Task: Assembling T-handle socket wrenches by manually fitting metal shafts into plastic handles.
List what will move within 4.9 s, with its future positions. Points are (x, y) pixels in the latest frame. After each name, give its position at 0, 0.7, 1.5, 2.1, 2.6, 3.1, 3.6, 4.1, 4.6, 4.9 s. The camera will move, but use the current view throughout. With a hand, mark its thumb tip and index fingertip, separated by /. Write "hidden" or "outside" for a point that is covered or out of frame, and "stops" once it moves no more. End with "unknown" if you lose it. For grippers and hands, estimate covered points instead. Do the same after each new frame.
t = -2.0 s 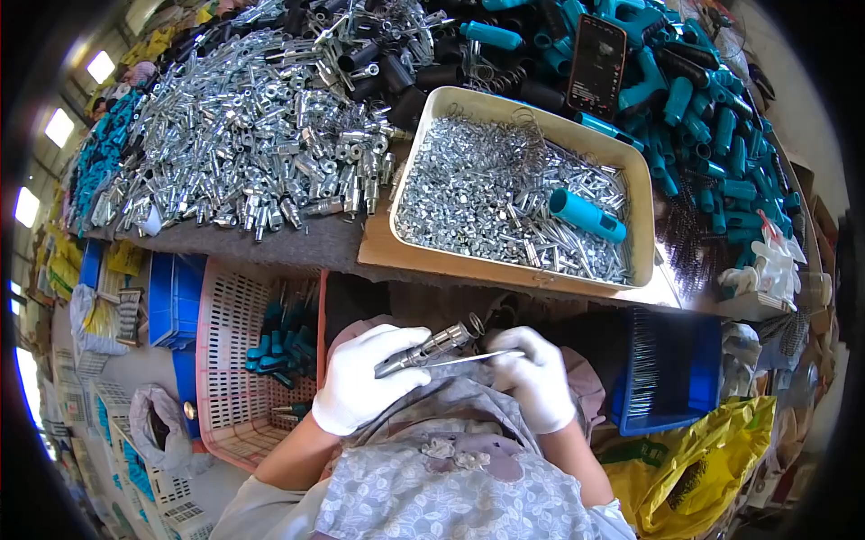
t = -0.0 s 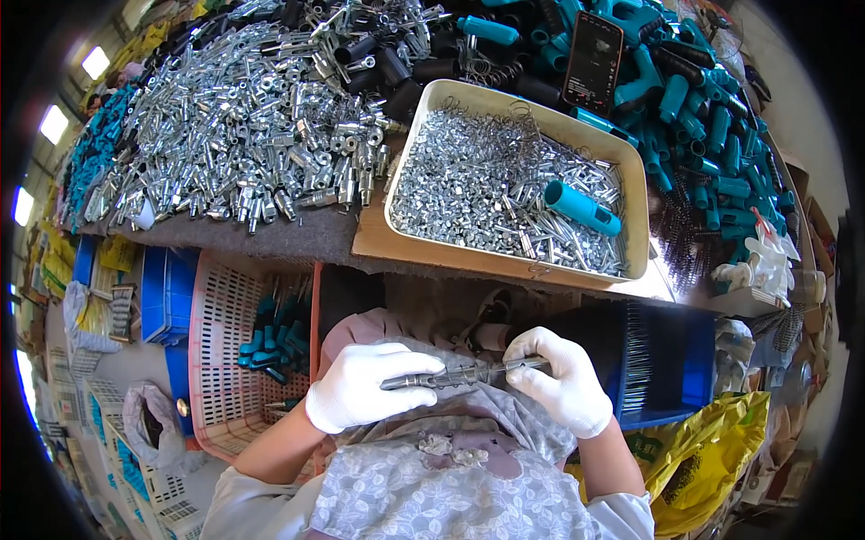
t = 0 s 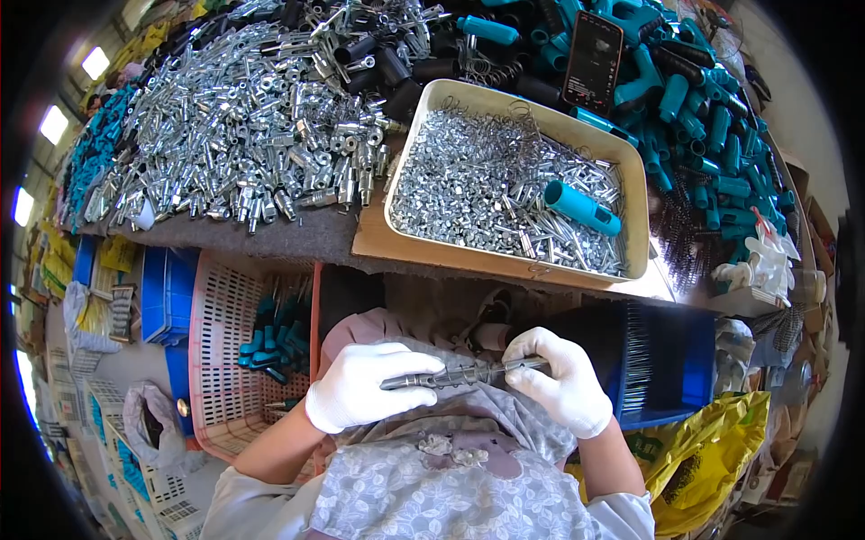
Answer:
steel shaft assembly: (435, 379) (439, 375) (439, 382) (441, 362) (433, 358) (436, 356) (443, 385) hidden hidden hidden
thin steel rod: (520, 363) (520, 366) (494, 375) hidden hidden hidden hidden hidden hidden hidden
teal slotted plastic barrel: (582, 209) (582, 209) (582, 209) (582, 209) (582, 208) (565, 343) (502, 383) (472, 398) (472, 402) (464, 399)
left hand: (433, 400)/(437, 368) (432, 398)/(435, 365) (431, 404)/(437, 372) (439, 378)/(441, 347) (431, 375)/(434, 343) (436, 373)/(438, 340) (464, 407)/(476, 350) (460, 421)/(483, 374) (462, 422)/(486, 378) (472, 420)/(486, 380)
right hand: (511, 379)/(512, 362) (510, 381)/(512, 363) (475, 390)/(484, 362) (491, 387)/(490, 352) (608, 235)/(610, 214) (588, 343)/(562, 327) (508, 407)/(503, 366) (486, 406)/(478, 355) (485, 411)/(475, 357) (479, 403)/(468, 355)

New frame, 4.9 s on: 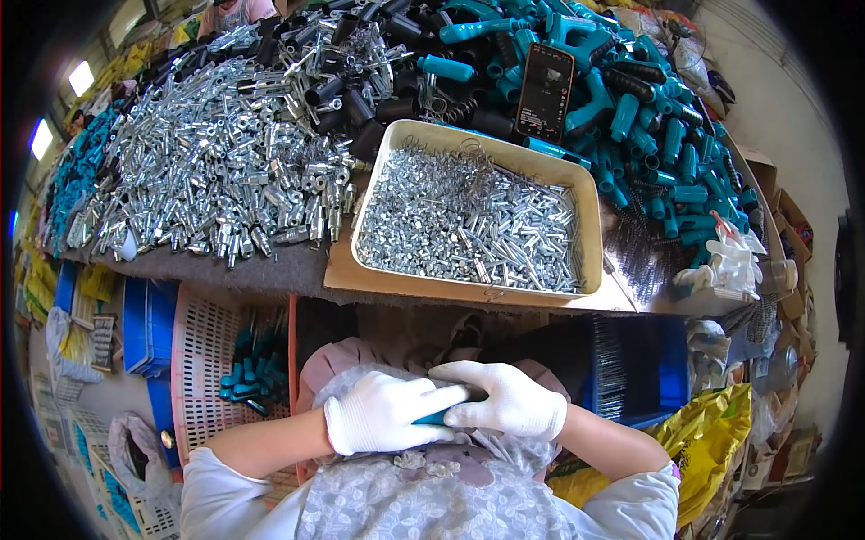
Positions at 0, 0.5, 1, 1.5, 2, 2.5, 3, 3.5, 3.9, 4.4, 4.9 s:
teal slotted plastic barrel: (437, 416) (456, 389) (429, 381) (420, 383) (428, 396) (416, 356) (410, 356) (402, 372) (388, 367) (414, 348) (389, 317)
left hand: (445, 435)/(455, 396) (441, 418)/(453, 372) (417, 402)/(422, 365) (419, 400)/(423, 363) (425, 414)/(430, 380) (403, 384)/(402, 341) (388, 380)/(392, 332) (396, 385)/(400, 315) (396, 388)/(392, 316) (392, 380)/(394, 339) (379, 352)/(367, 314)
right hand: (450, 418)/(437, 374) (526, 249)/(527, 248) (472, 379)/(475, 369) (449, 386)/(445, 377) (446, 408)/(445, 388) (434, 247)/(444, 233) (425, 307)/(420, 298) (396, 349)/(410, 341) (413, 375)/(401, 343) (428, 248)/(436, 244) (444, 219)/(447, 212)

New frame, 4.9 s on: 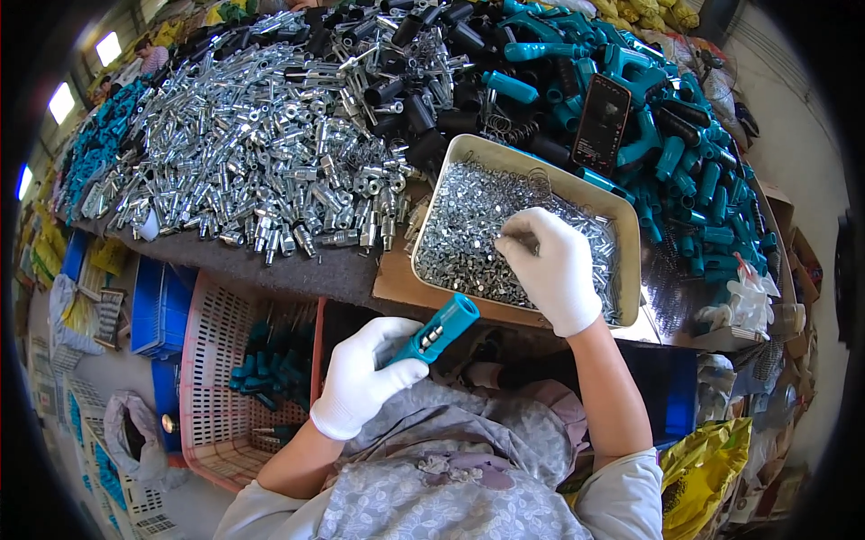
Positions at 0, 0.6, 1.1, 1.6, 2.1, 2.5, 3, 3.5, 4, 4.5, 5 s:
teal slotted plastic barrel: (435, 333) (438, 315) (415, 319) (338, 315) (416, 365) (449, 409) (484, 422) (479, 418) (446, 390) (433, 381) (446, 382)
black plastic sleeve: hidden hidden hidden hidden (459, 310) (479, 395) (514, 413) (515, 408) (486, 375) (463, 365) (479, 368)
dark coil spring: hidden hidden hidden hidden hidden hidden hidden hidden hidden (505, 343) (521, 352)
left hand: (427, 369)/(415, 329) (426, 364)/(423, 320) (394, 366)/(403, 320) (315, 341)/(347, 312) (403, 379)/(423, 354) (489, 431)/(486, 369) (512, 440)/(518, 393) (512, 435)/(518, 384) (482, 410)/(484, 352) (482, 405)/(461, 338) (496, 409)/(477, 342)
right hand: (502, 243)/(507, 236) (432, 351)/(446, 345) (382, 344)/(404, 317) (381, 94)/(377, 94) (479, 316)/(470, 274) (489, 408)/(501, 373) (625, 285)/(629, 281) (643, 267)/(646, 262) (526, 369)/(530, 359) (684, 113)/(697, 101) (662, 147)/(668, 130)

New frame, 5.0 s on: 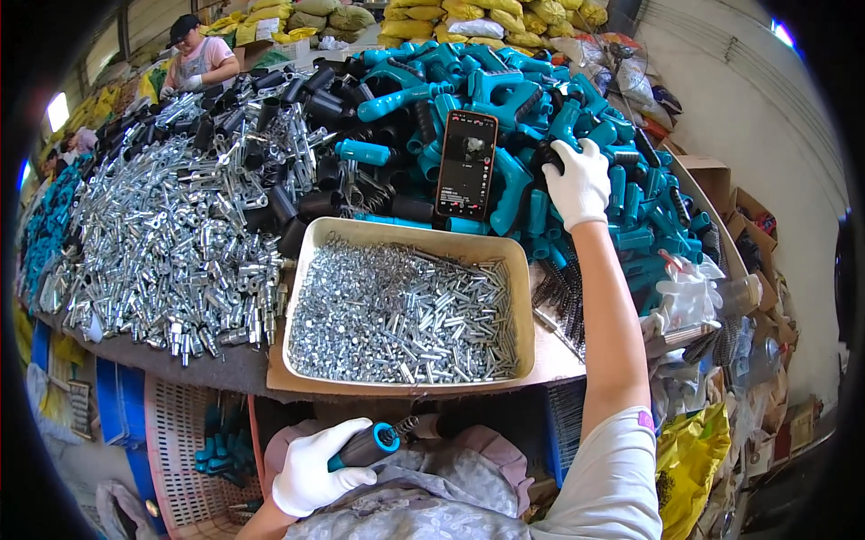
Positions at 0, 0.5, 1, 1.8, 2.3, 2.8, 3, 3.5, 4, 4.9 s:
teal slotted plastic barrel: (337, 462) (337, 485) (331, 483) (337, 486) (317, 490) (313, 498) (320, 502) (335, 513) (328, 499) (315, 472)
black plastic sleeve: (366, 445) (369, 468) (362, 467) (371, 471) (354, 482) (349, 501) (355, 478) (363, 509) (343, 484) (348, 475)
dark coil spring: (406, 425) (410, 446) (403, 443) (416, 453) (389, 478) hidden hidden hidden hidden hidden
teal pistol-grip handle: (554, 158) (583, 174) (642, 346) (544, 423) (437, 474) (417, 473) (433, 495) (421, 507) (385, 485) (410, 505)
left hand: (387, 482)/(363, 421) (388, 504)/(364, 441) (382, 502)/(358, 440) (383, 504)/(366, 446) (353, 510)/(350, 460) (343, 522)/(354, 496) (337, 499)/(339, 454) (363, 514)/(359, 490) (336, 488)/(335, 472) (305, 455)/(305, 445)
right hand: (552, 166)/(556, 145) (586, 195)/(588, 180) (633, 366)/(635, 298) (564, 426)/(550, 385) (442, 497)/(429, 461) (415, 506)/(380, 496) (405, 461)/(387, 449) (418, 471)/(411, 450) (378, 507)/(359, 481) (331, 493)/(336, 464)

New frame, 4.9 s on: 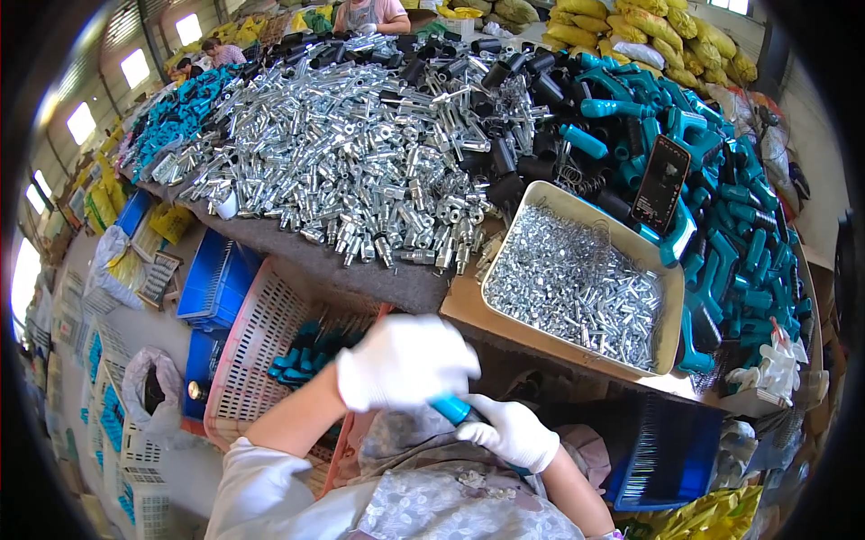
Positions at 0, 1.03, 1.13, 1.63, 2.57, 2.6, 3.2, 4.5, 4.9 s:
steel shaft assembly: hidden (473, 404) (482, 415) (474, 413) (474, 417) (480, 419) (486, 425) (493, 413) (619, 405)
teal slotted plastic barrel: (450, 406) (508, 426) (512, 430) (503, 432) (517, 440) (518, 439) (522, 443) (526, 432) (564, 433)
black plastic sleeve: (474, 420) hidden hidden hidden hidden hidden hidden hidden (533, 438)
teal pistol-grip handle: (520, 466) (571, 437) (561, 440) (590, 442) (584, 444) (585, 444) (584, 441) (598, 433) (508, 426)
left hand: (458, 385)/(464, 374) (452, 390)/(459, 381) (455, 405)/(469, 396) (453, 406)/(457, 400) (458, 427)/(473, 403) (455, 424)/(467, 399) (465, 437)/(483, 410) (481, 419)/(480, 395) (476, 462)/(511, 374)
right hand: (454, 431)/(461, 407) (484, 432)/(493, 395) (484, 438)/(490, 406) (482, 434)/(489, 405) (494, 445)/(499, 417) (495, 443)/(500, 415) (494, 451)/(501, 421) (495, 440)/(505, 414) (596, 430)/(572, 394)

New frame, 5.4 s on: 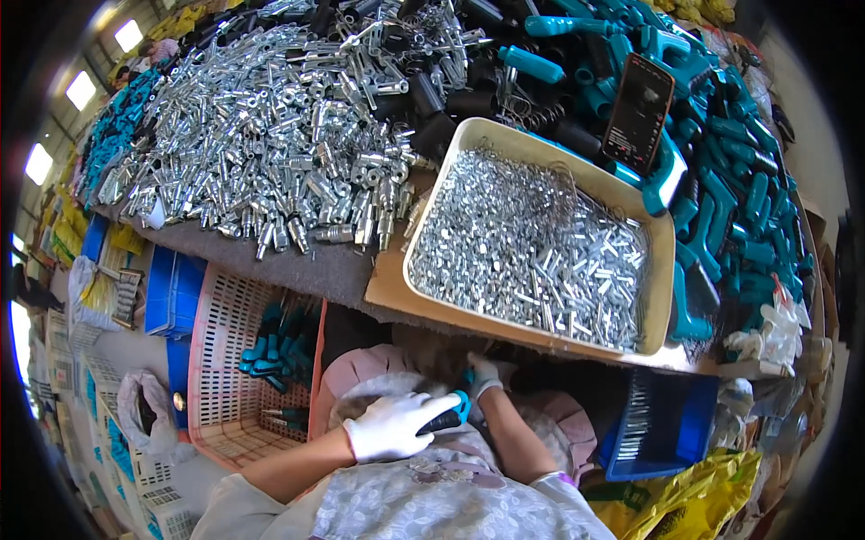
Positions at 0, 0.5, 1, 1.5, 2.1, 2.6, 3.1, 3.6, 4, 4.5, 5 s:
teal pistol-grip handle: (450, 413) (445, 410) (453, 386) (351, 381) (197, 354) (262, 326) hidden hidden hidden hidden hidden
steel shaft piece: hidden hidden hidden hidden hidden hidden hidden hidden (312, 48) (296, 274) (314, 271)
left hand: (434, 435)/(455, 395) (442, 421)/(444, 390) (450, 403)/(446, 385) (465, 392)/(461, 380) (212, 374)/(208, 355) (265, 331)/(255, 319) (330, 195)/(337, 176) (362, 113)/(371, 107) (299, 41)/(297, 34) (264, 258)/(272, 253) (305, 266)/(309, 260)
right hand: (470, 350)/(466, 350) (441, 361)/(444, 360) (448, 350)/(440, 347) (462, 347)/(459, 339) (507, 359)/(493, 357) (486, 377)/(473, 372) (451, 398)/(433, 381) (437, 171)/(436, 170) (444, 177)/(451, 167) (423, 174)/(427, 173) (426, 172)/(429, 174)

